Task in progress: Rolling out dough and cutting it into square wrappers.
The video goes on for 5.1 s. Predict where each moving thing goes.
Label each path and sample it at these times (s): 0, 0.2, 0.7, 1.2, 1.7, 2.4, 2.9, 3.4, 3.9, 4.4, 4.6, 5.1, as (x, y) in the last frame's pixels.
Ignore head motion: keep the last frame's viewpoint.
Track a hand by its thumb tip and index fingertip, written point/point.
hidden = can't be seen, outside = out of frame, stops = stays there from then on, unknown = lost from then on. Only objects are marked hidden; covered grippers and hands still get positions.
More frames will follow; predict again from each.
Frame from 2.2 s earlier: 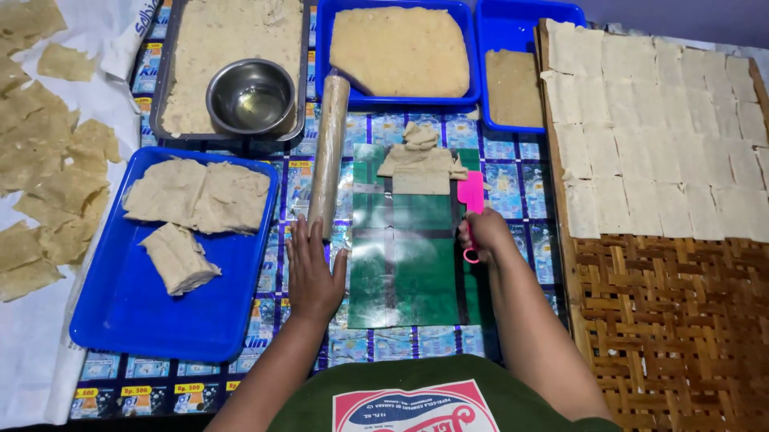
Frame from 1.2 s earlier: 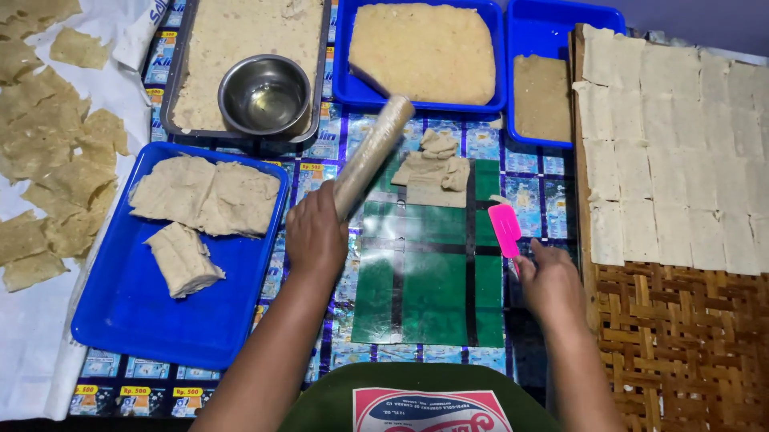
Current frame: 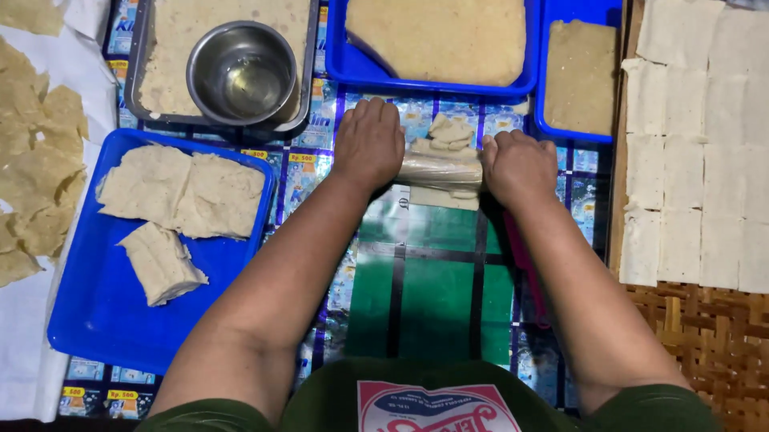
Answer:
plastic-wrapped rolling pin: (440, 170) (441, 168) (437, 172) (436, 165) (438, 204) (435, 225) (436, 231) (436, 189) (430, 219) (427, 240) (420, 249) (425, 254)
flattened dough piece with scraps: (445, 168) (446, 167) (441, 175) (440, 152) (437, 170) (439, 194) (440, 199) (437, 208) (439, 189) (433, 198) (430, 196) (433, 207)
left hand: (403, 135)/(391, 132) (410, 134)/(390, 137) (403, 117)/(389, 139) (401, 133)/(389, 143) (398, 172)/(390, 139) (403, 180)/(394, 145) (398, 235)/(400, 197) (413, 175)/(393, 161) (403, 206)/(385, 197) (388, 203)/(385, 168) (390, 225)/(384, 189) (393, 206)/(383, 170)
right hand: (486, 145)/(497, 157) (487, 144)/(498, 168) (493, 143)/(499, 158) (480, 156)/(491, 167) (471, 173)/(483, 137) (471, 181)/(491, 142) (479, 239)/(480, 201) (481, 163)/(493, 173) (475, 196)/(487, 204) (470, 197)/(479, 166) (466, 219)/(473, 185) (469, 214)/(482, 182)

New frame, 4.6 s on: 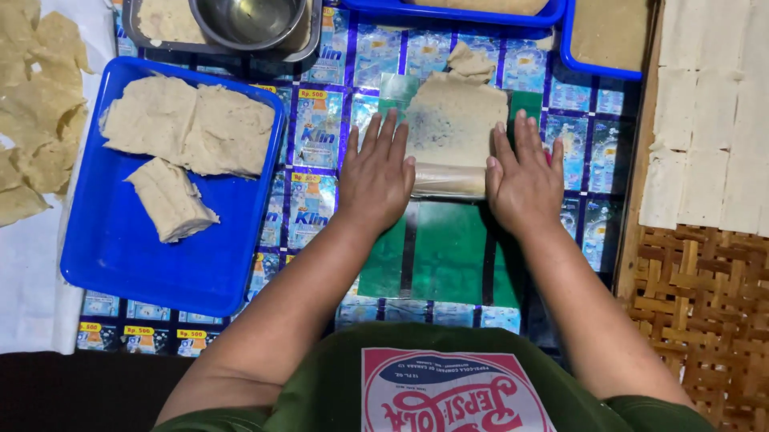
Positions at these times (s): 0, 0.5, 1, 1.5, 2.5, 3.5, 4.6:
plastic-wrapped rolling pin: (449, 181) (452, 178) (448, 170) (448, 168) (447, 170) (440, 251) (342, 195)
pink plastic spatula: (548, 158) (548, 158) (548, 158) (548, 158) (548, 158) (543, 346) outside
flattened dough piece with scraps: (454, 134) (457, 147) (454, 137) (453, 143) (455, 152) (463, 180) (463, 180)
left hand: (412, 162)/(406, 125) (417, 141)/(408, 103) (407, 126)/(399, 89) (408, 133)/(388, 86) (405, 140)/(399, 91) (408, 260)/(417, 232) (348, 255)/(347, 222)
right hand: (491, 160)/(500, 125) (494, 155)/(508, 123) (490, 141)/(508, 105) (486, 141)/(506, 108) (485, 147)/(502, 106) (554, 249)/(556, 234) (487, 288)/(497, 291)

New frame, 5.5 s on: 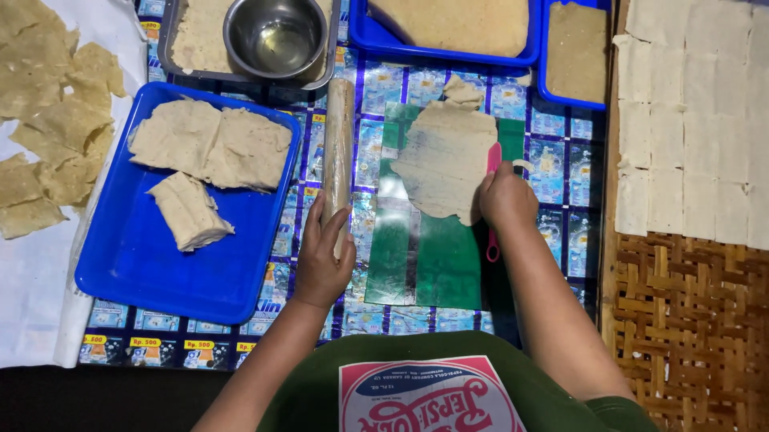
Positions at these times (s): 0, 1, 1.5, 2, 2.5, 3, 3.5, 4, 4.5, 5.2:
pink plastic spatula: (494, 190) (545, 175) (470, 162) (455, 249) (426, 236) (429, 164) (565, 199) (511, 204) (490, 211) (445, 239)
right hand: (492, 175)/(500, 182) (520, 173)/(526, 176) (448, 165)/(455, 165) (451, 244)/(464, 246) (423, 217)/(433, 220) (426, 145)/(438, 149) (546, 199)/(541, 187) (491, 204)/(488, 205) (484, 207)/(490, 205) (448, 239)/(453, 238)

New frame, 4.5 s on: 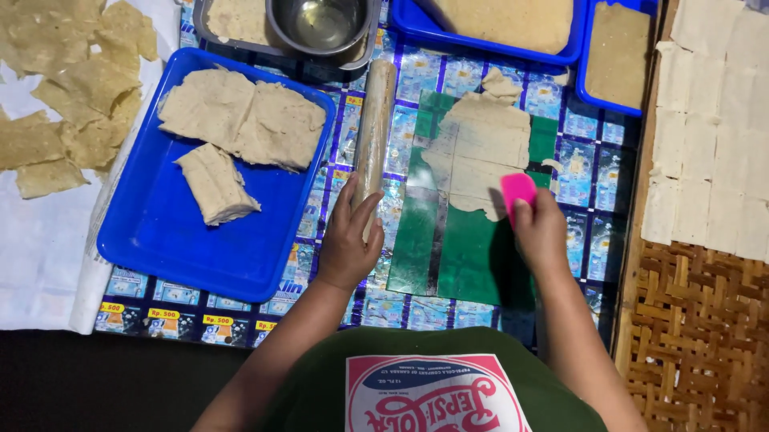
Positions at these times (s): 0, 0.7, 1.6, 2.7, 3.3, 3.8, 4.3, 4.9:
plastic-wrapped rolling pin: (373, 146) (377, 159) (381, 162) (383, 160) (385, 152) stops
pink plastic spatula: (523, 210) (474, 233) (465, 240) (436, 211) (482, 120) (476, 138) (480, 207) (489, 179)
right hand: (516, 205)/(521, 204) (477, 235)/(482, 234) (466, 228)/(471, 229) (439, 215)/(433, 196) (481, 135)/(478, 111) (474, 145)/(474, 129) (462, 203)/(452, 187) (470, 172)/(465, 166)

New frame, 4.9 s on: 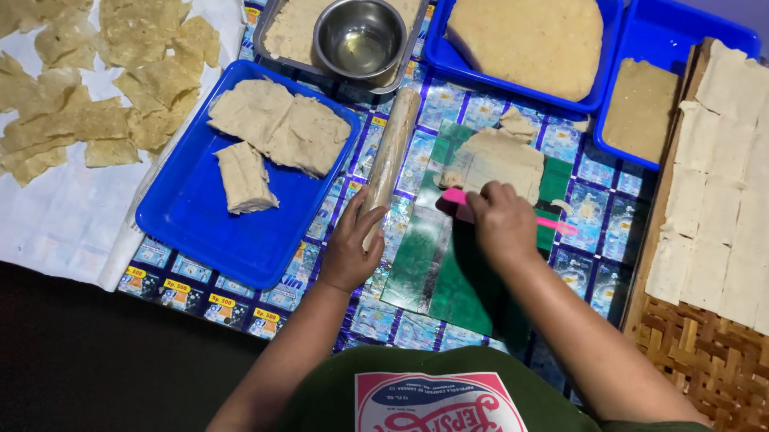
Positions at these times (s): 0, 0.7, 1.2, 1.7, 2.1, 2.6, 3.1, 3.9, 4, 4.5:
plastic-wrapped rolling pin: (389, 162) (387, 160) (384, 163) (384, 163) (384, 162) (383, 165) (397, 184) stops
pink plastic spatula: (493, 208) (505, 174) (550, 281) (565, 234) (553, 183) (530, 255) (523, 261) (536, 275) (531, 277) (508, 262)
flattened dough piece with scraps: (495, 167) (491, 159) (496, 178) (496, 178) (492, 171) (510, 173) stops
cut square dough wrapper: (490, 214) (490, 214) (490, 214) (490, 214) (490, 214) (490, 214) (490, 214) (499, 230) stops
left hand: (378, 231)/(389, 208) (378, 230)/(390, 207) (378, 230)/(388, 208) (378, 232)/(388, 210) (377, 232)/(388, 210) (377, 233)/(388, 213) (431, 245)/(447, 228) (486, 209)/(495, 221) (492, 212)/(500, 222) (500, 228)/(500, 223)
right hand: (475, 199)/(472, 194) (502, 176)/(503, 167) (532, 271)/(529, 261) (545, 223)/(537, 216) (562, 179)/(568, 178) (537, 254)/(537, 259) (528, 260)/(525, 267) (533, 278)/(533, 282) (533, 279)/(531, 285) (505, 266)/(511, 271)

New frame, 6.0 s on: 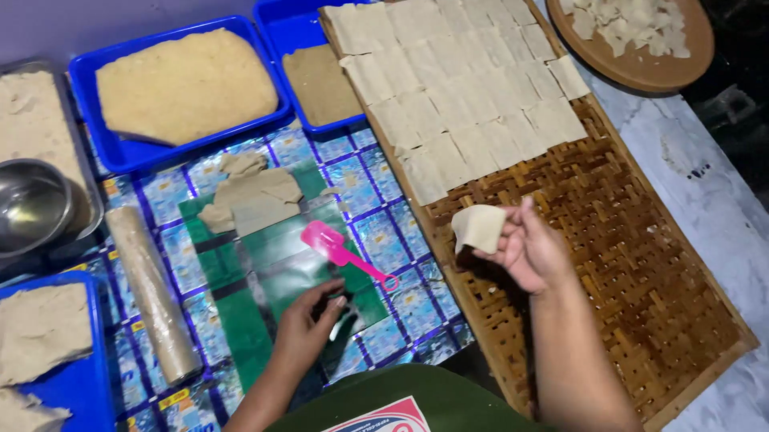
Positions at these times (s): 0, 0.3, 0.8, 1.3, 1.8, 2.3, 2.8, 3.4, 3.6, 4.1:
plastic-wrapped rolling pin: (153, 295) (153, 295) (153, 295) (153, 295) (153, 295) (153, 295) (153, 295) (161, 269) (163, 269) (171, 266)
pink plastic spatula: (341, 252) (341, 252) (341, 252) (341, 252) (341, 252) (351, 238) (339, 164) (261, 174) (268, 201) (224, 228)
cut square dough wrapper: (479, 227) (598, 144) (585, 111) (592, 123) (599, 116) hidden hidden hidden hidden hidden
left hand: (341, 305)/(340, 285) (339, 322)/(338, 304) (299, 327)/(300, 317) (309, 316)/(312, 305) (358, 347)/(377, 349) unknown
right hand: (531, 199)/(496, 214) (647, 124)/(617, 134) (621, 113)/(597, 113) (637, 119)/(610, 132) (513, 185)/(506, 188) (366, 254)/(367, 235) (347, 173)/(355, 171) (285, 173)/(268, 168) (294, 201)/(272, 195) (246, 246)/(242, 232)

